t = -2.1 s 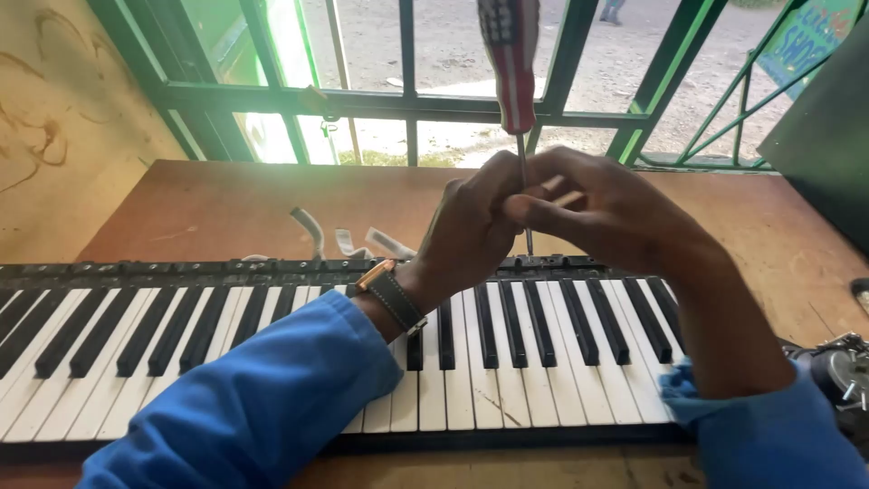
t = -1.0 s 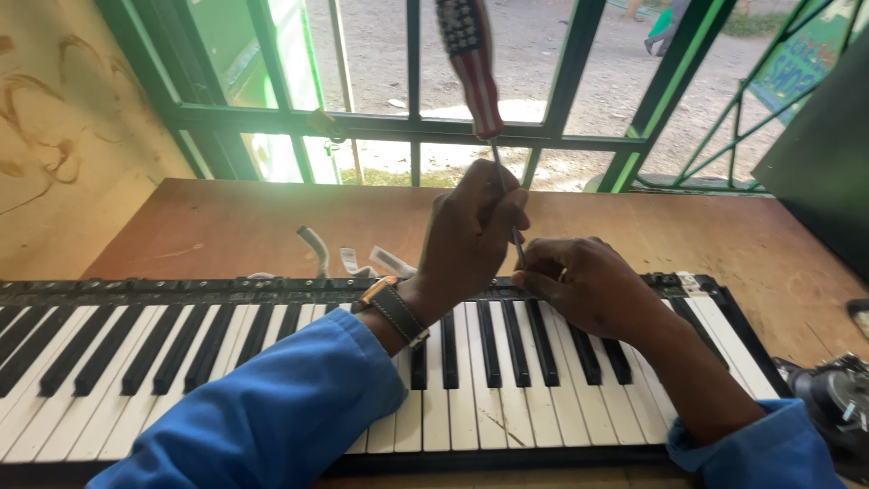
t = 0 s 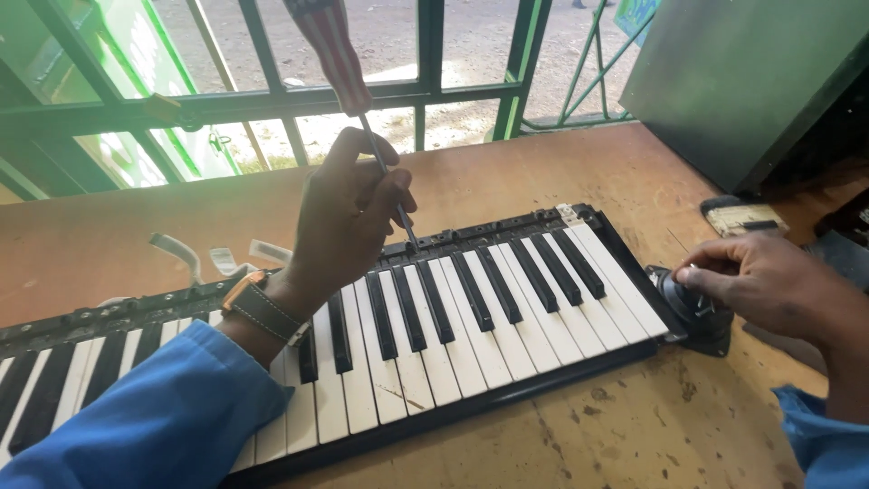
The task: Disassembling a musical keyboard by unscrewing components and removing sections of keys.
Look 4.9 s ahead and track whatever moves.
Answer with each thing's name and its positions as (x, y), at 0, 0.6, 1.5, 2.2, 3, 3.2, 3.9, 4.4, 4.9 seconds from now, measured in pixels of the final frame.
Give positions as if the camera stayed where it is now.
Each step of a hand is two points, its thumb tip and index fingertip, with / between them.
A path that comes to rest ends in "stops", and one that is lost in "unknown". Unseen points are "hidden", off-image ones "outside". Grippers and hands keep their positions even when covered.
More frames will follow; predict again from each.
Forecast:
screwdriver with American flag handle: (356, 103) (350, 98) (356, 101) (380, 124) (363, 133) (371, 134) (374, 116) (369, 110) (368, 103)
left hand: (403, 170)/(394, 167) (380, 162)/(374, 163) (387, 175)/(370, 167) (398, 193)/(400, 189) (382, 181)/(394, 183) (388, 185)/(399, 181) (384, 181)/(391, 177) (380, 181)/(381, 182) (375, 178)/(387, 185)
right hand: (682, 270)/(677, 287) (538, 193)/(545, 193) (334, 62)/outside outside/(340, 56) outside/(304, 33) outside/(319, 54) (332, 13)/(340, 44) (313, 72)/(324, 34) (298, 81)/(332, 24)

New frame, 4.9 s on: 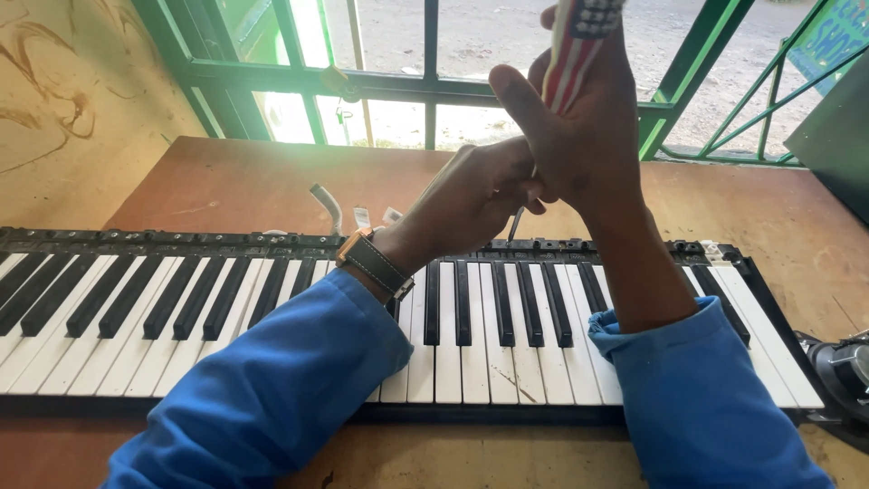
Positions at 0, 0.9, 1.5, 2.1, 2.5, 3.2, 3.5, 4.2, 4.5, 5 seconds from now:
screwdriver with American flag handle: (554, 106) (487, 76) (491, 75) (526, 107) (522, 107) (474, 79) (473, 87) (481, 92) (479, 98) (504, 121)
small metal screw: (509, 244) (509, 244) (570, 248) (798, 333) (864, 373) hidden hidden hidden hidden hidden
left hand: (536, 178)/(546, 187) (520, 142)/(515, 148) (529, 144)/(522, 149) (560, 182)/(547, 194) (554, 181)/(542, 188) (492, 153)/(489, 156) (492, 157)/(481, 165) (494, 165)/(487, 164) (493, 164)/(481, 166) (510, 184)/(488, 190)
right hand: (499, 77)/(543, 28) (523, 243)/(525, 214) (578, 249)/(568, 242) (789, 322)/(770, 329) (860, 367)/(848, 377) (710, 240)/(705, 225) (512, 136)/(526, 109) (467, 82)/(476, 88) (469, 84)/(488, 100) (532, 27)/(501, 15)

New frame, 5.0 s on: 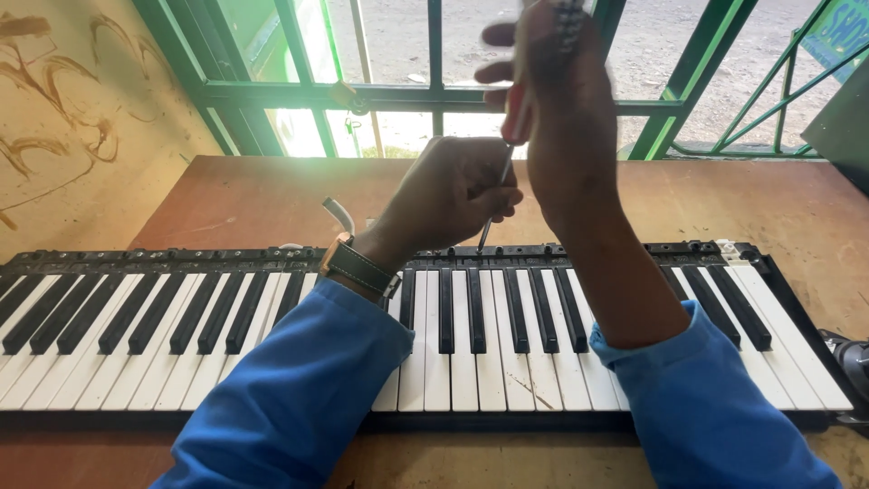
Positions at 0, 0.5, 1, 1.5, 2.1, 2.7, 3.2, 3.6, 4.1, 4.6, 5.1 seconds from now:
screwdriver with American flag handle: (515, 130) (523, 133) (499, 117) (488, 118) (491, 130) (490, 135) (506, 137) (506, 131) (489, 130) (506, 126) (508, 124)
left hand: (522, 190)/(500, 198) (522, 192)/(513, 199) (505, 175)/(511, 185) (504, 174)/(498, 192) (501, 161)/(511, 172) (509, 177)/(507, 198) (519, 195)/(512, 207) (509, 173)/(513, 170) (520, 179)/(488, 182) (517, 182)/(498, 191) (507, 181)/(511, 180)
right hand: (539, 42)/(508, 28) (589, 13)/(505, 77) outside/(494, 58) outside outside/(480, 41) (528, 8)/(496, 76) (552, 9)/(526, 60) (559, 7)/(508, 68) (522, 14)/(481, 65) (546, 18)/(482, 75) (546, 20)/(486, 71)

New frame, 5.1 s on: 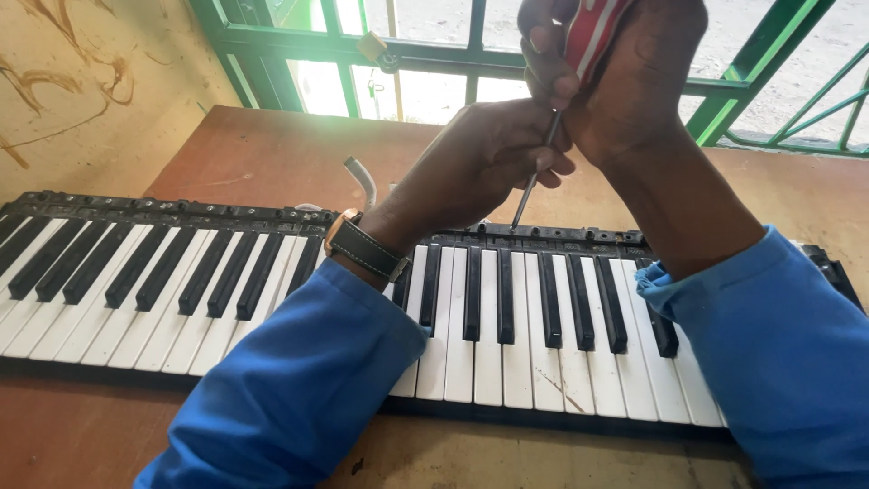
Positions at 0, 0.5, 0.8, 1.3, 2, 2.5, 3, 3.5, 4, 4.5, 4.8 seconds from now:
screwdriver with American flag handle: (569, 87) (560, 85) (560, 82) (517, 44) (502, 33) (552, 87) (576, 142) (588, 161) (688, 453) outside outside
small metal screw: (513, 230) (513, 230) (513, 230) (513, 230) (524, 233) (797, 286) outside hidden hidden hidden hidden
left hand: (556, 155)/(560, 154) (558, 159)/(547, 166) (562, 170)/(546, 175) (540, 124)/(525, 146) (539, 111)/(534, 121) (537, 133)/(498, 176) (552, 176)/(505, 204) (568, 194)/(542, 213) (636, 468)/(569, 465) outside outside
right hand: outside/(552, 18) (524, 5)/(516, 23) (518, 15)/(555, 57) (534, 147)/(524, 130) (536, 236)/(532, 206) (787, 294)/(788, 295) outside outside (860, 487)/(812, 366) (738, 453)/(724, 328) (761, 434)/(743, 365)

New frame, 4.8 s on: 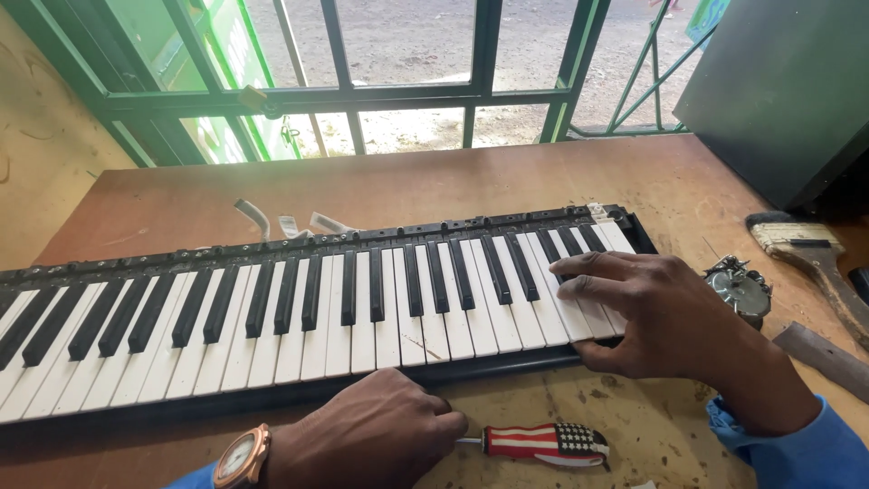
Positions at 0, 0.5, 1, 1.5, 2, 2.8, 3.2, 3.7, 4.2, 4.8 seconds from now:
left hand: (448, 436)/(432, 441) (479, 426)/(463, 425) (510, 210)/(493, 222) (506, 210)/(485, 230) (502, 212)/(486, 225) (512, 215)/(483, 229) (508, 216)/(482, 223) (492, 226)/(476, 218) (501, 224)/(484, 221) (511, 220)/(489, 226)
right hand: (580, 345)/(559, 297) (559, 359)/(554, 298) (557, 344)/(560, 299) (559, 208)/(561, 206) (544, 204)/(551, 207) (544, 200)/(553, 205) (543, 200)/(552, 205) (588, 169)/(576, 201) (591, 167)/(604, 211) (577, 171)/(589, 214)

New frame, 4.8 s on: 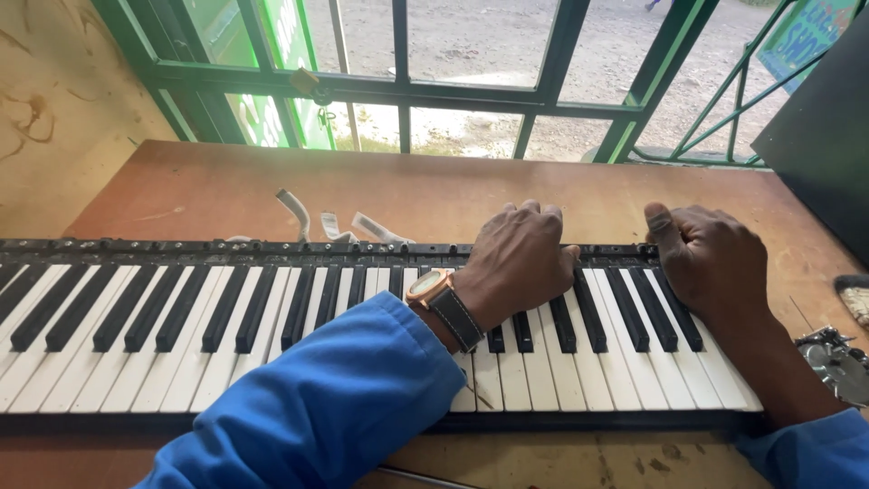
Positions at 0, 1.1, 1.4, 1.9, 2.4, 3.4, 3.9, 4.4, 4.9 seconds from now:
left hand: (572, 253)/(548, 257) (570, 253)/(554, 251) (573, 257)/(551, 247) (575, 255)/(554, 243) (578, 278)/(548, 251) (549, 292)/(540, 246) stops
right hand: (654, 208)/(657, 254) (619, 234)/(625, 248) (627, 230)/(639, 257) (616, 241)/(629, 253) (637, 219)/(627, 254) (670, 208)/(643, 240) (649, 207)/(619, 250) (670, 193)/(637, 249) (681, 187)/(642, 247)

